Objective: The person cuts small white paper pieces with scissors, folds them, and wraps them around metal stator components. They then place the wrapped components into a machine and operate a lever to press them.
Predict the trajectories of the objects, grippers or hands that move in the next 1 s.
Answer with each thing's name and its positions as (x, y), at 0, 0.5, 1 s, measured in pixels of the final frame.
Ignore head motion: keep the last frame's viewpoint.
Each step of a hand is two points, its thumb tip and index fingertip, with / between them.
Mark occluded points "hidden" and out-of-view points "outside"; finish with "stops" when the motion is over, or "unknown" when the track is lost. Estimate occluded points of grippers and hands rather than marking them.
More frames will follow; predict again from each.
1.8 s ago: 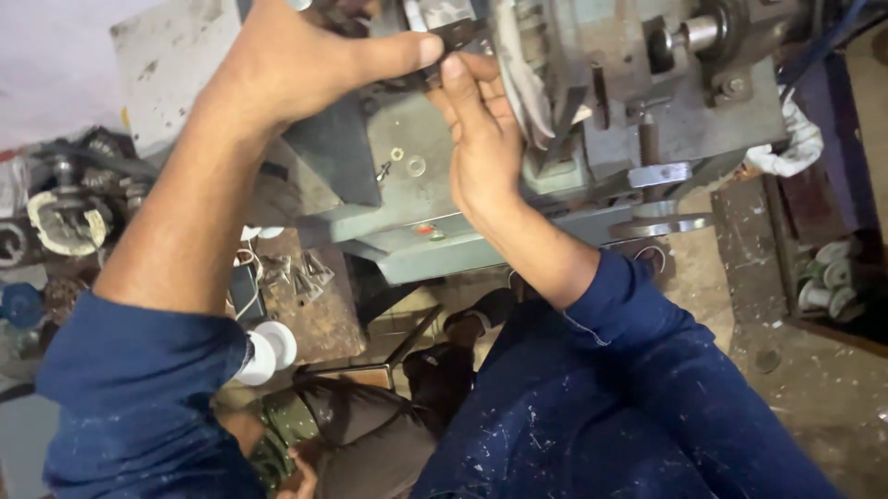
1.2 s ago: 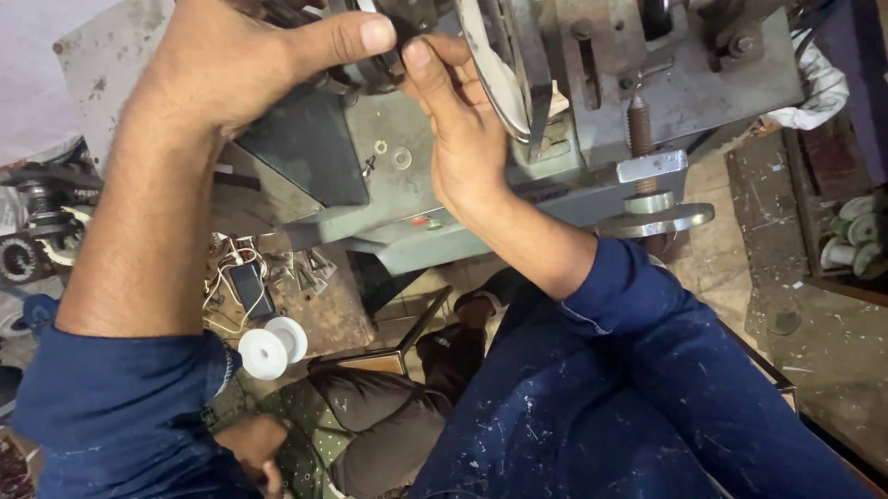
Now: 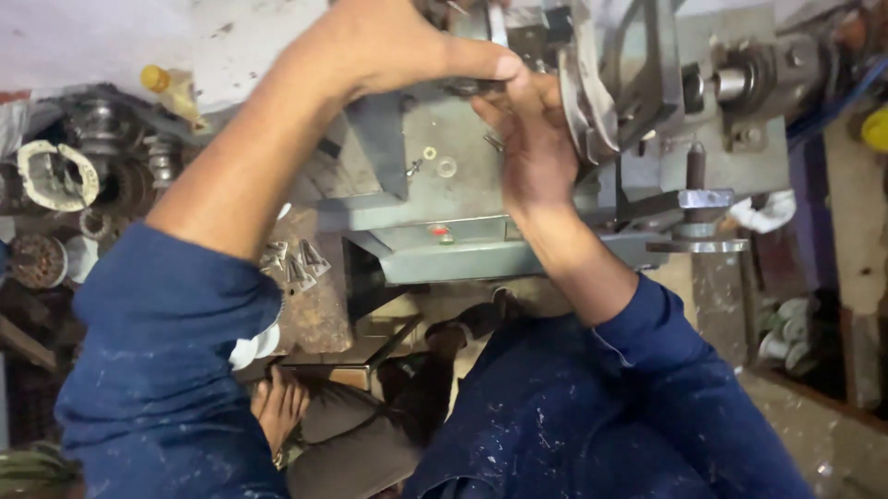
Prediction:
round metal flange wheel: (491, 36) (481, 41) (476, 57)
left hand: (499, 71)/(471, 22) (500, 72)/(505, 5) (459, 29)/(460, 1)

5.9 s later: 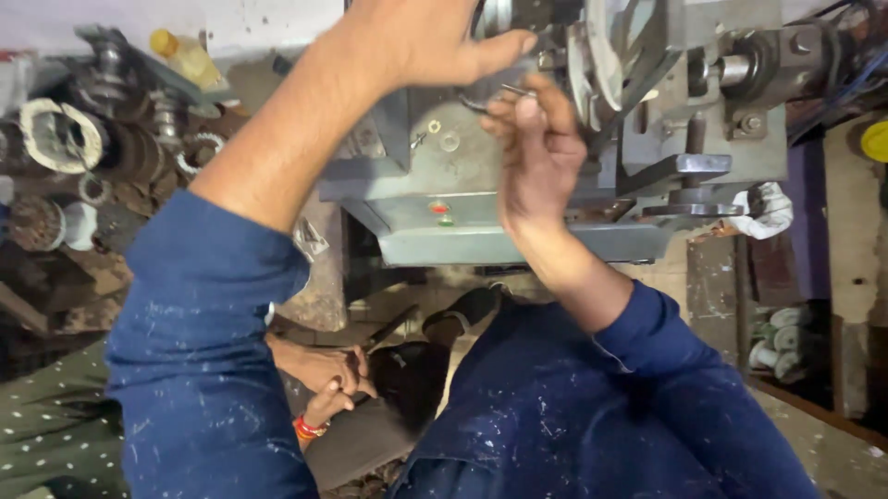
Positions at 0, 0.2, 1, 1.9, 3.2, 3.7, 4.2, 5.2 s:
small dark metal screw: (513, 89) (519, 58) (496, 57) (508, 48) hidden hidden (514, 69) (508, 41)
right hand: (529, 108)/(529, 80) (532, 72)/(526, 50) (522, 67)/(506, 53) (530, 57)/(512, 35) (517, 186)/(523, 104) (489, 144)/(477, 129) (528, 85)/(526, 56) (522, 55)/(512, 41)

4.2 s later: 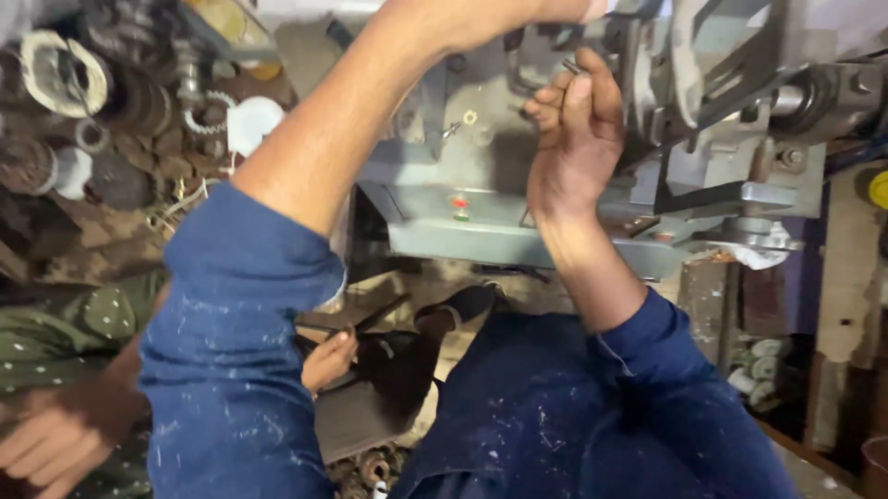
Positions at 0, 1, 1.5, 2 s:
small dark metal screw: (572, 67) (569, 36) hidden hidden
left hand: (590, 7)/(559, 9) (579, 9)/outside (572, 5)/outside (584, 21)/outside
right hand: (585, 85)/(585, 54) (582, 53)/(571, 37) (584, 31)/(563, 37) (584, 54)/(571, 30)

